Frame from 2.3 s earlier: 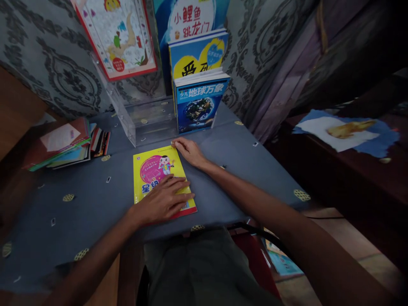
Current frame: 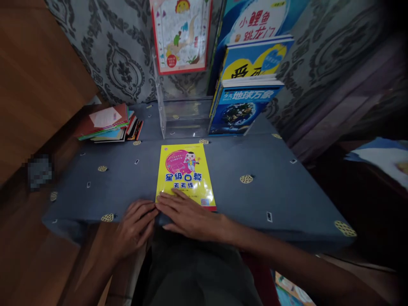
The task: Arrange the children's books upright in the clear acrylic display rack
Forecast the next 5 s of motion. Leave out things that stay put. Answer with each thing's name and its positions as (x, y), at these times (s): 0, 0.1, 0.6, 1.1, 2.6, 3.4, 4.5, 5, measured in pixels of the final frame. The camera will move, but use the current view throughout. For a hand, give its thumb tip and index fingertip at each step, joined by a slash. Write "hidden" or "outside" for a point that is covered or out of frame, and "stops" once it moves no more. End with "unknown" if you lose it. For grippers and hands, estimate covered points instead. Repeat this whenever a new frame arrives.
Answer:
left hand: (151, 218)/(162, 211) (151, 218)/(161, 212) (150, 217)/(163, 209) (151, 216)/(162, 209) (174, 169)/(177, 163) (173, 169)/(176, 162) (161, 159)/(158, 152) (168, 162)/(166, 157)
right hand: (163, 224)/(154, 204) (159, 234)/(152, 207) (173, 228)/(165, 203) (192, 229)/(182, 204) (208, 208)/(198, 203) (190, 164)/(191, 153) (195, 203)/(195, 180) (198, 189)/(198, 170)

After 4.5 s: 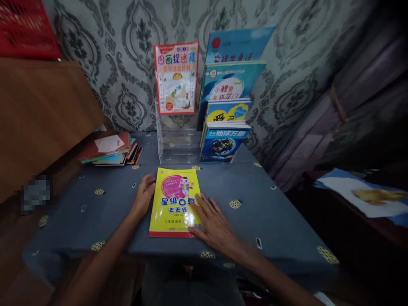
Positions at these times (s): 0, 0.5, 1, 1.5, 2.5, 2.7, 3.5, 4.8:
left hand: (157, 183)/(155, 176) (164, 185)/(162, 181) (162, 182)/(161, 174) (165, 182)/(164, 173) (166, 181)/(169, 174) (172, 179)/(176, 177) (200, 182)/(200, 183) (197, 190)/(201, 187)
right hand: (189, 228)/(188, 204) (191, 213)/(191, 194) (190, 196)/(188, 182) (189, 179)/(188, 171) (199, 175)/(192, 169) (200, 171)/(193, 167) (207, 166)/(201, 166) (203, 177)/(202, 181)

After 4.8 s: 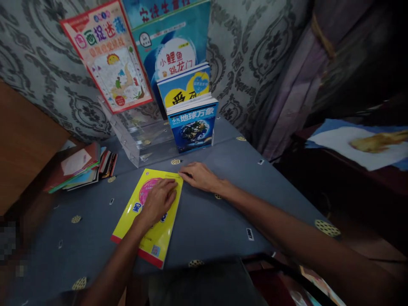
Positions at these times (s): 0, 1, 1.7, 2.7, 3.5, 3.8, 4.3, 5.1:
yellow children's math workbook: (151, 212) (151, 212) (145, 208) (148, 207) (148, 207) (148, 208) (144, 203) (127, 191)
left hand: (175, 192)/(180, 186) (164, 242)/(167, 232) (158, 240)/(165, 235) (152, 222)/(158, 211) (123, 190)/(121, 182) (128, 191)/(128, 189) (118, 183)/(122, 184) (91, 186)/(108, 174)
right hand: (179, 174)/(180, 178) (166, 182)/(161, 174) (167, 190)/(163, 183) (170, 242)/(163, 195) (146, 187)/(154, 171) (147, 186)/(155, 170) (145, 177)/(149, 172) (141, 177)/(148, 179)

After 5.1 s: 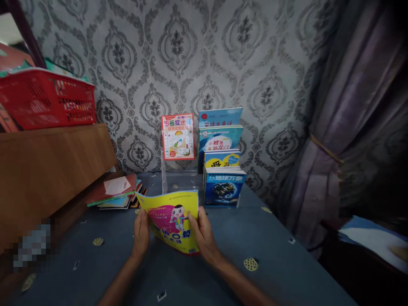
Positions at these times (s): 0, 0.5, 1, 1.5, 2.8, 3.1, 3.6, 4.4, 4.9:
yellow children's math workbook: (171, 224) (174, 223) (175, 215) (166, 138) (178, 121) (178, 121) (177, 121) (180, 127) (179, 134)
left hand: (145, 209)/(152, 204) (156, 224)/(159, 215) (162, 223)/(164, 216) (155, 146)/(155, 144) (165, 126)/(165, 128) (165, 125)/(165, 128) (165, 126)/(164, 131) (165, 131)/(165, 136) (164, 138)/(163, 141)
right hand: (189, 214)/(189, 218) (194, 224)/(192, 229) (192, 213)/(190, 210) (190, 138)/(186, 136) (194, 105)/(196, 94) (194, 99)/(194, 89) (197, 101)/(192, 93) (196, 103)/(194, 103) (191, 111)/(190, 111)

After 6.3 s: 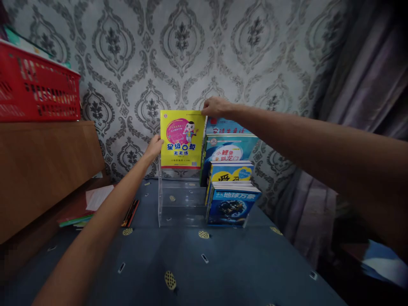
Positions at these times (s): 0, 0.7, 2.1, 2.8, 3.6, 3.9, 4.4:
left hand: (165, 141)/(164, 140) (167, 143)/(170, 139) (166, 143)/(173, 135) (170, 140)/(171, 137) (171, 135)/(172, 136) (171, 132)/(172, 136) (168, 131)/(172, 135)
right hand: (199, 114)/(201, 115) (202, 115)/(202, 118) (197, 119)/(200, 121) (197, 105)/(207, 119) (203, 111)/(206, 118) (201, 114)/(204, 119) (201, 113)/(202, 120)

